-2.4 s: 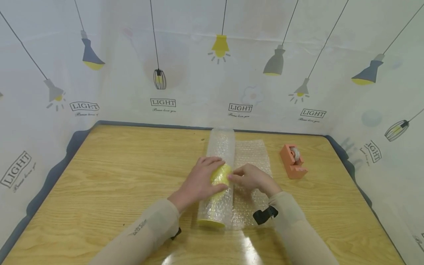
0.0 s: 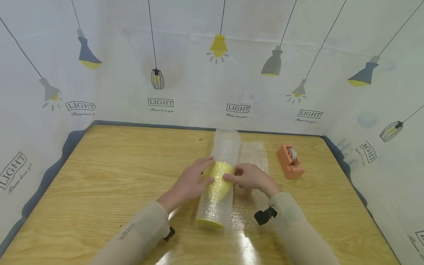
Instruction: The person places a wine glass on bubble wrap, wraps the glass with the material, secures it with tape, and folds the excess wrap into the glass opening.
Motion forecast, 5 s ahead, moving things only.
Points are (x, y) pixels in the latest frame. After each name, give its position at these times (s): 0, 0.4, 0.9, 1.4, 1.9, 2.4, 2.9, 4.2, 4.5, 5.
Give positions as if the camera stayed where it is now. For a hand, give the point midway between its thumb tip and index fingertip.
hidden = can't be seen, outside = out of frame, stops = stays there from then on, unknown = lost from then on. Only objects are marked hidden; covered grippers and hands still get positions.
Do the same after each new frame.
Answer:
yellow wine glass: (217, 191) (210, 193) (212, 193) (215, 194) (216, 194) (219, 195) (224, 197) (230, 198) stops
left hand: (216, 167) (210, 168) (214, 170) (216, 170) (218, 171) (225, 172) (233, 175) (236, 177) (233, 179) (227, 178)
right hand: (228, 177) (224, 178) (226, 179) (225, 176) (229, 179) (234, 181) (237, 184) stops

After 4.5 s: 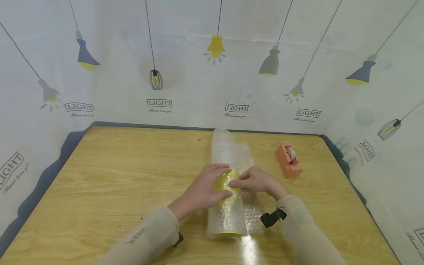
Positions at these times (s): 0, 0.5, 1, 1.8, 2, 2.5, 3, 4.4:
yellow wine glass: (227, 198) (227, 198) (227, 199) (234, 199) (236, 199) (239, 200) (239, 200) (231, 199)
left hand: (232, 179) (226, 177) (228, 178) (241, 180) (243, 180) (248, 181) (231, 176) (223, 180)
right hand: (236, 185) (238, 185) (240, 186) (245, 182) (244, 181) (242, 183) (244, 182) (240, 186)

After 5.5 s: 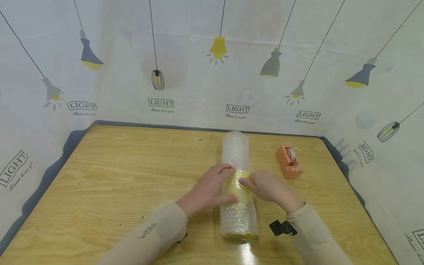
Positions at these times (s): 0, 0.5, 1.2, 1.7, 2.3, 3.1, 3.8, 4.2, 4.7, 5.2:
yellow wine glass: (238, 200) (242, 201) (237, 199) (226, 202) (229, 201) (233, 200) (236, 201) (237, 201) (230, 200) (229, 200)
bubble wrap sheet: (237, 187) (241, 187) (236, 187) (225, 188) (227, 187) (232, 187) (234, 188) (235, 188) (229, 187) (228, 187)
left hand: (236, 181) (243, 181) (232, 176) (217, 180) (224, 180) (237, 181) (240, 180) (229, 180) (221, 181) (219, 182)
right hand: (246, 185) (241, 188) (239, 187) (230, 190) (235, 188) (238, 185) (238, 187) (240, 187) (235, 184) (236, 187)

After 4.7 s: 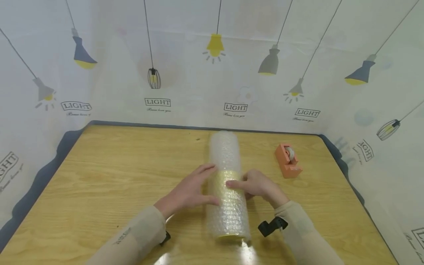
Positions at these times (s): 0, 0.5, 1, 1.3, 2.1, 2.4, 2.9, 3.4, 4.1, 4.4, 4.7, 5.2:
right hand: (233, 185) (235, 187) (241, 188) (238, 187) (238, 187) (241, 188) (251, 174) (285, 156) (288, 164) (287, 165) (288, 165) (291, 158)

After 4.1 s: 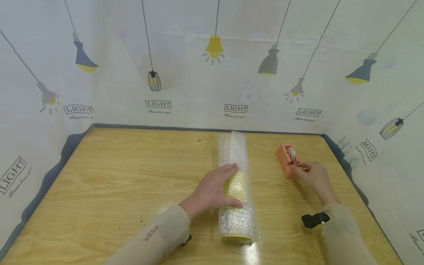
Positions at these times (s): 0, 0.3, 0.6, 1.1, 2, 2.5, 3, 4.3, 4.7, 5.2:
piece of clear tape: hidden hidden hidden (295, 161) (297, 166) (297, 169) (297, 173) (299, 173) stops
right hand: (290, 165) (289, 165) (289, 165) (292, 158) (297, 164) (297, 167) (293, 172) (296, 174) (297, 178) (294, 181)

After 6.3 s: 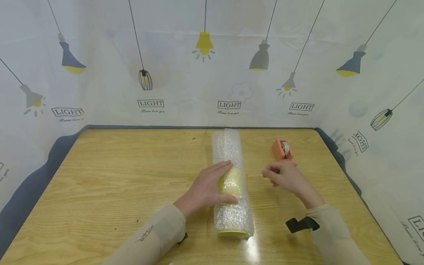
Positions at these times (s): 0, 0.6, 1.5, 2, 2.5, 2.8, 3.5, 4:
piece of clear tape: (264, 172) (247, 174) (231, 179) stops
right hand: (261, 173) (247, 176) (233, 182) (236, 181) (230, 181) (230, 181) (233, 184) (237, 183)

